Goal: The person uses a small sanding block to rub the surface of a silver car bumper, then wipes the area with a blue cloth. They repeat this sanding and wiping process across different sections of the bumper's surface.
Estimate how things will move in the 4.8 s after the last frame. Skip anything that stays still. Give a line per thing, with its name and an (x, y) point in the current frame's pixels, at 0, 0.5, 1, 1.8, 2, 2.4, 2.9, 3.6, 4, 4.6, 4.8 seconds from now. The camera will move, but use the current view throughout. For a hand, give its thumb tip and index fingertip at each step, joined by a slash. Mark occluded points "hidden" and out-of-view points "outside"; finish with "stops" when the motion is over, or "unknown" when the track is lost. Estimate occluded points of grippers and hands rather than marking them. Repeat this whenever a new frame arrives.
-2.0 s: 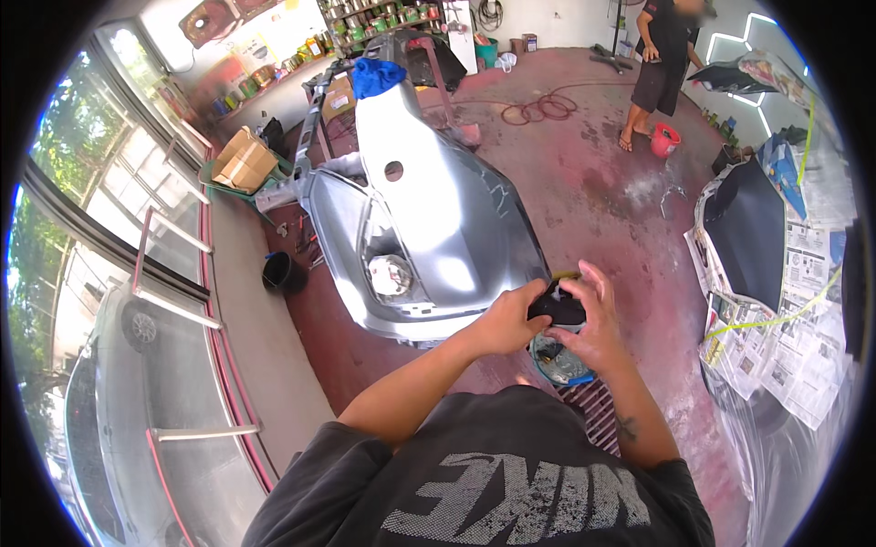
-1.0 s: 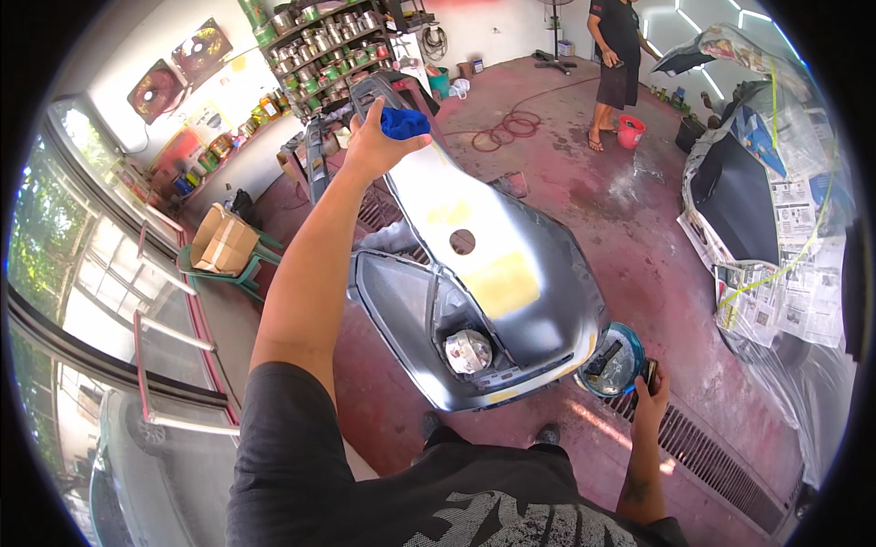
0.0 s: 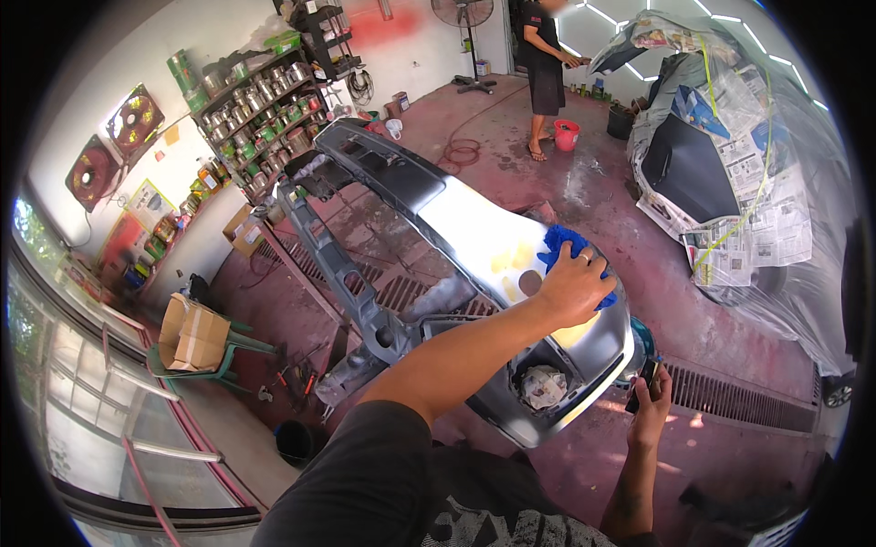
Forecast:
black and yellow sanding block: (649, 380) (652, 369) (522, 232) (515, 234) (481, 208) (498, 221) (478, 200) (473, 190) (473, 184) (484, 206) (488, 221)
blue cloth: (571, 257) (570, 261) (461, 153) (461, 161) (458, 162) (456, 162) (451, 158) (447, 161) (446, 163) stops
left hand: (592, 302)/(600, 280) (556, 265)/(569, 241) (467, 152)/(448, 136) (463, 161)/(445, 142) (459, 162)/(441, 142) (460, 164)/(442, 145) (452, 156)/(436, 140) (451, 159)/(435, 143) stops
right hand: (639, 380)/(653, 364) (648, 368)/(664, 356) (517, 247)/(522, 213) (513, 252)/(512, 221) (488, 233)/(483, 200) (497, 237)/(492, 205) (478, 216)/(475, 189) (473, 208)/(472, 182) (471, 195)/(473, 171) (485, 225)/(479, 200) (491, 233)/(481, 209)

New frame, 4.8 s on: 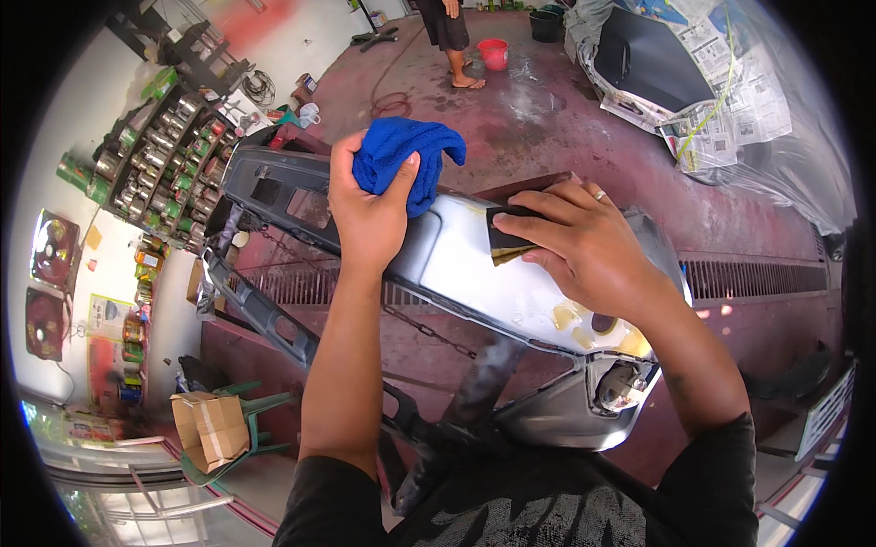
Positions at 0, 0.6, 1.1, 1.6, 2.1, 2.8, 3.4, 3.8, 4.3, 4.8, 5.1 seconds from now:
black and yellow sanding block: (516, 232) (503, 226) (484, 213) (501, 205) (627, 241) (680, 352) (611, 249) (593, 242) (581, 252) (574, 297) (573, 311)
blue cloth: (408, 160) (407, 157) (412, 154) (409, 157) (420, 162) (593, 250) (475, 193) (479, 193) (472, 195) stops
left hand: (412, 154)/(378, 135) (415, 154)/(380, 135) (420, 154)/(387, 136) (418, 155)/(386, 136) (419, 169)/(381, 127) (616, 291)/(635, 258) (481, 201)/(453, 166) (487, 200)/(455, 169) (488, 201)/(456, 167) (487, 202)/(451, 168) (482, 199)/(448, 165)
right hand: (526, 248)/(500, 219) (520, 250)/(493, 218) (494, 241)/(471, 206) (501, 223)/(488, 189) (628, 255)/(619, 211) (679, 357)/(687, 329) (601, 269)/(617, 225) (580, 265)/(592, 228) (577, 266)/(587, 230) (567, 320)/(576, 288) (569, 320)/(579, 289)

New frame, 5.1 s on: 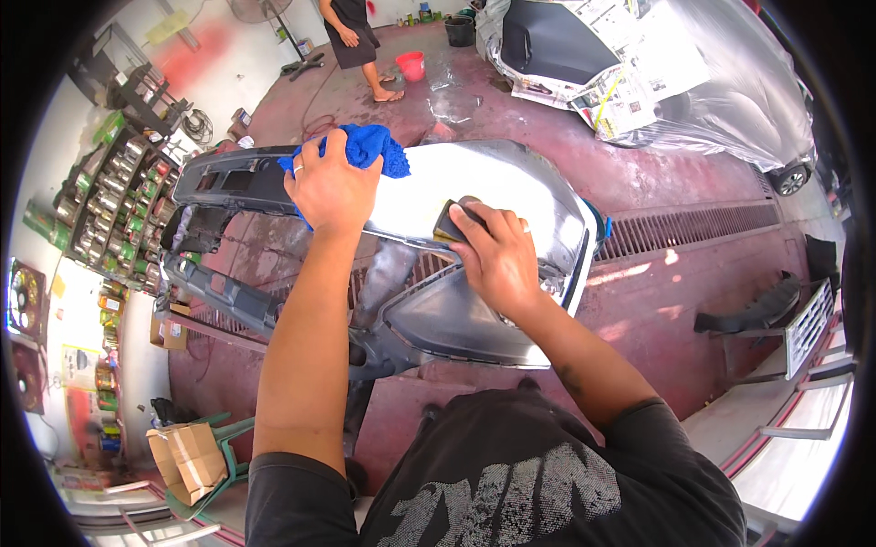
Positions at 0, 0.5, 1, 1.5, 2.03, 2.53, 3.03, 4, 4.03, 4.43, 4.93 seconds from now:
black and yellow sanding block: (456, 224) (435, 154) (444, 195) (447, 217) (419, 209) (496, 248) (446, 232) (427, 191) (425, 171) (418, 160) (442, 225)
right hand: (457, 236)/(454, 202) (436, 175)/(429, 143) (446, 217)/(440, 183) (447, 239)/(438, 202) (428, 238)/(419, 199) (485, 266)/(480, 233) (462, 260)/(449, 225) (429, 215)/(418, 184) (428, 202)/(420, 172) (423, 189)/(414, 156) (444, 231)/(432, 201)

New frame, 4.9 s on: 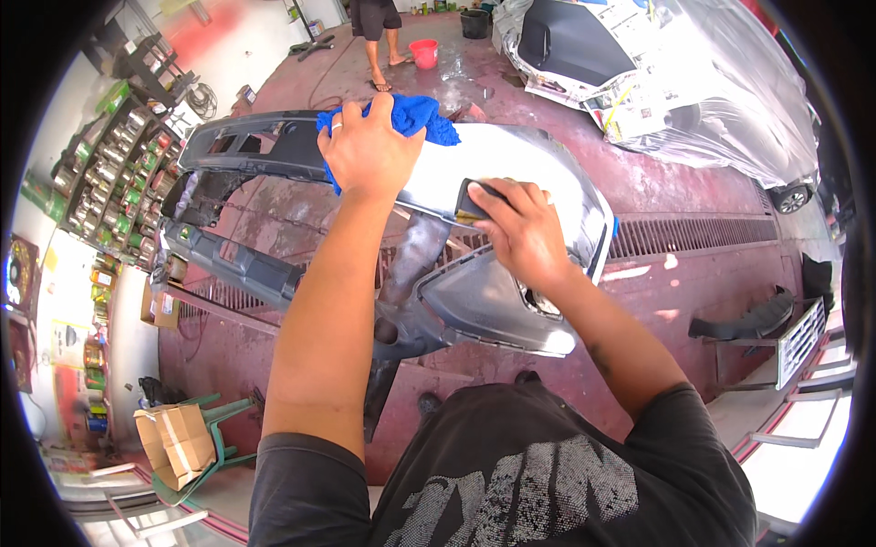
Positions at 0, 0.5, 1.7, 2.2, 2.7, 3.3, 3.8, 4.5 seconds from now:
black and yellow sanding block: (478, 202) (478, 139) (638, 310) (639, 319) (623, 311) (617, 313) (602, 310) (622, 312)
blue cloth: (401, 123) (402, 118) (397, 119) (343, 127) (339, 136) stops
left hand: (411, 128)/(382, 102) (410, 125)/(385, 97) (391, 134)/(376, 89) (317, 145)/(279, 128) (371, 195)/(349, 225) (374, 210)/(377, 211) (384, 199)/(396, 199) (395, 208)/(401, 204)
right hand: (478, 208)/(470, 177) (476, 167)/(476, 136) (630, 313)/(648, 292) (635, 323)/(649, 304) (617, 314)/(630, 291) (611, 318)/(619, 295) (595, 317)/(601, 290) (617, 315)/(624, 290)

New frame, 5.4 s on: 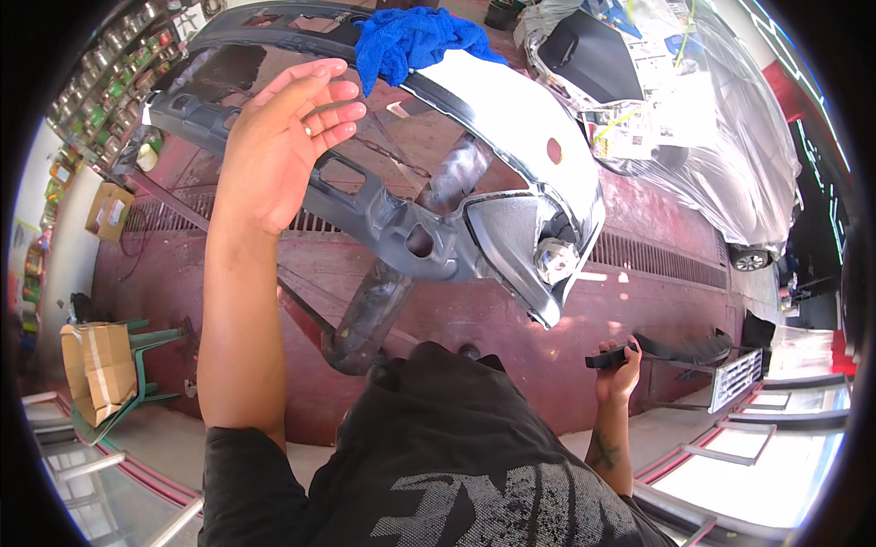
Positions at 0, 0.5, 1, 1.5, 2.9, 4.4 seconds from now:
black and yellow sanding block: (612, 358) (618, 378) (642, 330) (666, 295) (642, 299) (642, 288)
left hand: (315, 72)/(339, 70) (373, 260)/(400, 264) (457, 250)/(470, 248) (471, 161)/(491, 148) (484, 127)/(510, 132) (480, 131)/(510, 130)
right hand: (630, 349)/(630, 336) (639, 371)/(642, 358) (656, 307)/(657, 305) (656, 283)/(664, 277) (626, 298)/(635, 288) (625, 289)/(633, 279)

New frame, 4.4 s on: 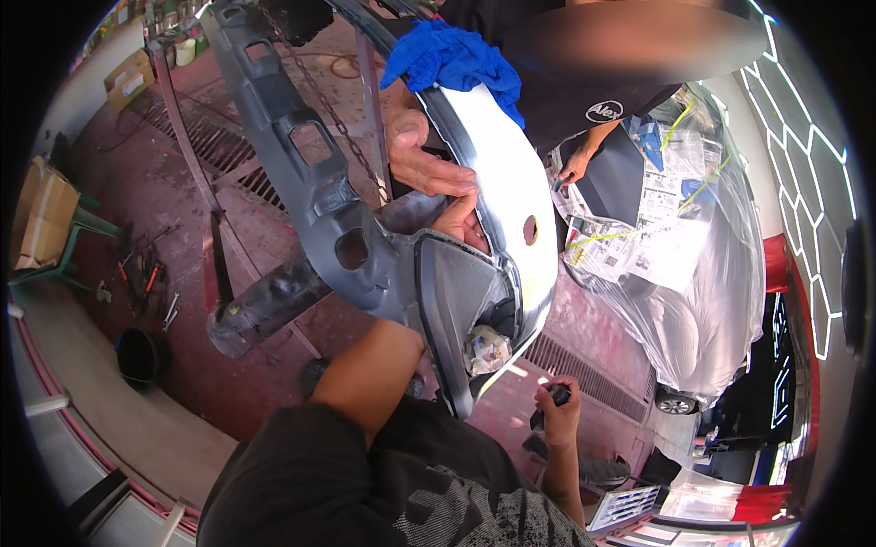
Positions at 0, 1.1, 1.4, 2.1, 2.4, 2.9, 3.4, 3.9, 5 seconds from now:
black and yellow sanding block: (557, 395) (554, 399) (550, 396) (550, 394) (547, 393) (541, 415) (538, 422) (533, 438) (462, 441)
left hand: (467, 183)/(496, 197) (463, 191)/(484, 198) (464, 198)/(476, 206) (462, 197)/(478, 198) (480, 198)/(486, 211) (473, 199)/(476, 209) (447, 197)/(468, 192) (440, 228)/(464, 240) (442, 243)/(426, 189)
right hand: (539, 391)/(552, 384) (537, 392)/(549, 385) (534, 390)/(546, 383) (534, 389)/(546, 382) (530, 389)/(542, 382) (527, 408)/(539, 403) (523, 416)/(535, 409) (521, 429)/(534, 425) (465, 433)/(464, 428)

